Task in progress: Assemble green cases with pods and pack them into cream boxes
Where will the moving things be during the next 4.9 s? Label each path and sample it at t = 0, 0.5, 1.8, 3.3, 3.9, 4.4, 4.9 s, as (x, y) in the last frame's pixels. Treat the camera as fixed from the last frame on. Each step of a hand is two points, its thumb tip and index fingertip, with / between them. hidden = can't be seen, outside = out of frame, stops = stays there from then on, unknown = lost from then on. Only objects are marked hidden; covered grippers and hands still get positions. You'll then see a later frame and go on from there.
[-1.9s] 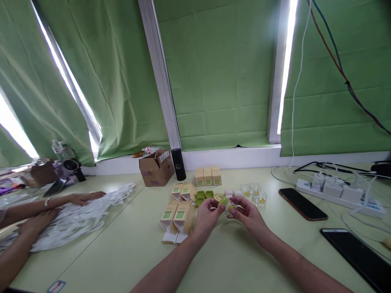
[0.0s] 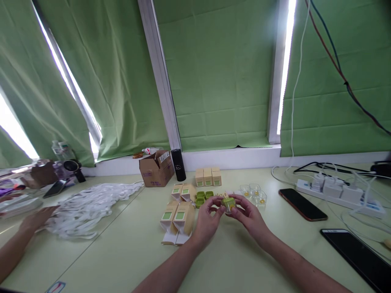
clear case with green lid: (229, 204) (232, 202) (226, 216) (228, 219) stops
cream box with green label: (183, 219) (183, 219) (183, 219) (188, 215) (193, 199) (232, 191) (234, 204)
left hand: (226, 206)/(223, 200) (223, 203)/(222, 200) (229, 224)/(226, 209) (191, 228)/(187, 217) (191, 215)/(192, 201) (226, 206)/(230, 195) (215, 209)/(218, 193)
right hand: (234, 208)/(230, 197) (240, 202)/(233, 196) (243, 212)/(240, 196) (241, 205)/(239, 196) (238, 206)/(236, 196) (233, 204)/(235, 193) (237, 211)/(236, 195)

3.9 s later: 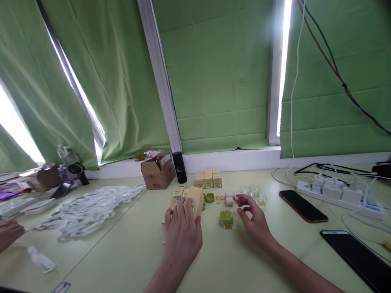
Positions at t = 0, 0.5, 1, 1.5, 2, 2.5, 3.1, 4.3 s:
cream box with green label: (194, 201) (232, 193) (233, 205) (227, 208) (230, 213) (225, 201) stops
left hand: (193, 216)/(193, 203) (226, 208)/(230, 197) (216, 211)/(218, 195) (217, 213)/(218, 207) (219, 217)/(218, 202) (219, 208)/(210, 196) (218, 209)/(216, 199) (221, 207)/(221, 198)
right hand: (238, 207)/(237, 197) (233, 206)/(235, 195) (237, 213)/(236, 197) (243, 217)/(234, 212) (238, 221)/(235, 203) (234, 216)/(239, 194) (236, 208)/(232, 200) (233, 211)/(230, 200)

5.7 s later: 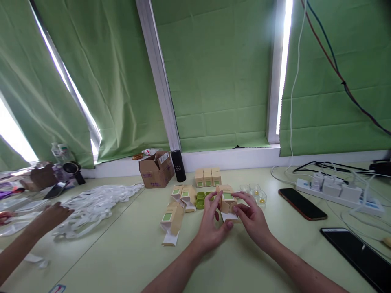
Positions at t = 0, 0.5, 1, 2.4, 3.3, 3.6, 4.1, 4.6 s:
cream box with green label: (228, 202) (224, 201) (223, 200) (223, 198) (221, 190) (216, 192) (210, 196) (216, 209)
left hand: (233, 223)/(222, 192) (223, 209)/(219, 196) (221, 207)/(217, 198) (221, 209)/(220, 201) (218, 207)/(216, 191) (216, 205)/(208, 191) (213, 204)/(205, 193) (215, 216)/(211, 199)
right hand: (235, 205)/(232, 196) (234, 211)/(229, 199) (233, 213)/(228, 200) (233, 208)/(228, 202) (232, 215)/(232, 192) (231, 223)/(229, 197) (233, 220)/(224, 204) (237, 220)/(231, 204)

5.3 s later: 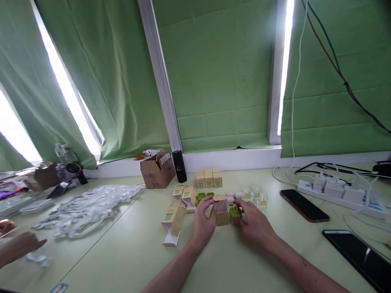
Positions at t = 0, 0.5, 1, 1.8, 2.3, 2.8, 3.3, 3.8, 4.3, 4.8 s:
clear case with green lid: (235, 213) (240, 200) (236, 198) (238, 203) (232, 211) (230, 216) (230, 219) stops
cream box with green label: (221, 212) (222, 214) (229, 221) (231, 223) stops
left hand: (215, 206)/(218, 203) (216, 209)/(215, 195) (221, 215)/(222, 199) (218, 220)/(223, 199) (218, 221)/(223, 200) (218, 221)/(224, 199) (218, 221)/(223, 200) (219, 219)/(223, 200) (223, 216)/(223, 199) (228, 215)/(223, 201)
right hand: (240, 219)/(234, 205) (242, 203)/(243, 193) (243, 205)/(244, 195) (240, 206)/(240, 196) (236, 216)/(234, 207) (235, 213)/(234, 217) (233, 214)/(231, 220) (235, 209)/(231, 214) (240, 204)/(240, 199) (236, 209)/(237, 201)

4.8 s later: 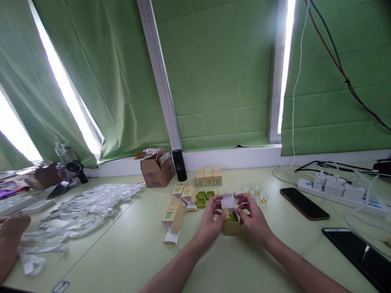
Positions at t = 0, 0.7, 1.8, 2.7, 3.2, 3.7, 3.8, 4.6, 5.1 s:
left hand: (228, 214)/(223, 200) (227, 215)/(223, 202) (223, 217)/(225, 212) (223, 219)/(225, 221) (223, 222)/(225, 222) (224, 223)/(225, 225) (224, 224)/(225, 226) (215, 214)/(221, 217) (218, 218)/(225, 206)
right hand: (236, 207)/(237, 199) (233, 210)/(234, 201) (239, 210)/(234, 208) (238, 219)/(237, 221) (239, 220)/(238, 223) (238, 223)/(239, 226) (238, 223)/(239, 227) (243, 211)/(239, 204) (240, 224)/(235, 213)

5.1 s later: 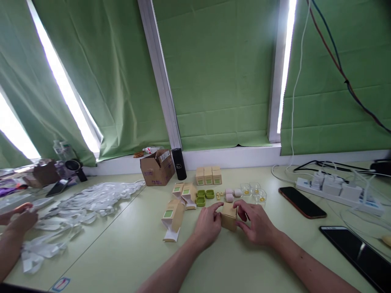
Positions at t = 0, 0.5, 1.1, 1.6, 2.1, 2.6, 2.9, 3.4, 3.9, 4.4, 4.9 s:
cream box with green label: (229, 216) (230, 213) (230, 213) (229, 212) (229, 176) (225, 176) (225, 175) (224, 173) stops
left hand: (217, 216)/(224, 205) (220, 215)/(221, 217) (216, 213)/(218, 217) (214, 212)/(216, 213) (214, 213)/(217, 212) (214, 213)/(218, 214) (215, 213)/(219, 214) (215, 214)/(218, 214) (215, 214)/(219, 215) (214, 215)/(218, 215) (207, 204)/(209, 203)
right hand: (239, 222)/(235, 211) (242, 207)/(240, 203) (248, 213)/(242, 209) (237, 218)/(232, 203) (234, 178)/(230, 170) (226, 176)/(227, 171) (230, 184)/(227, 179) (226, 182)/(228, 177) unknown

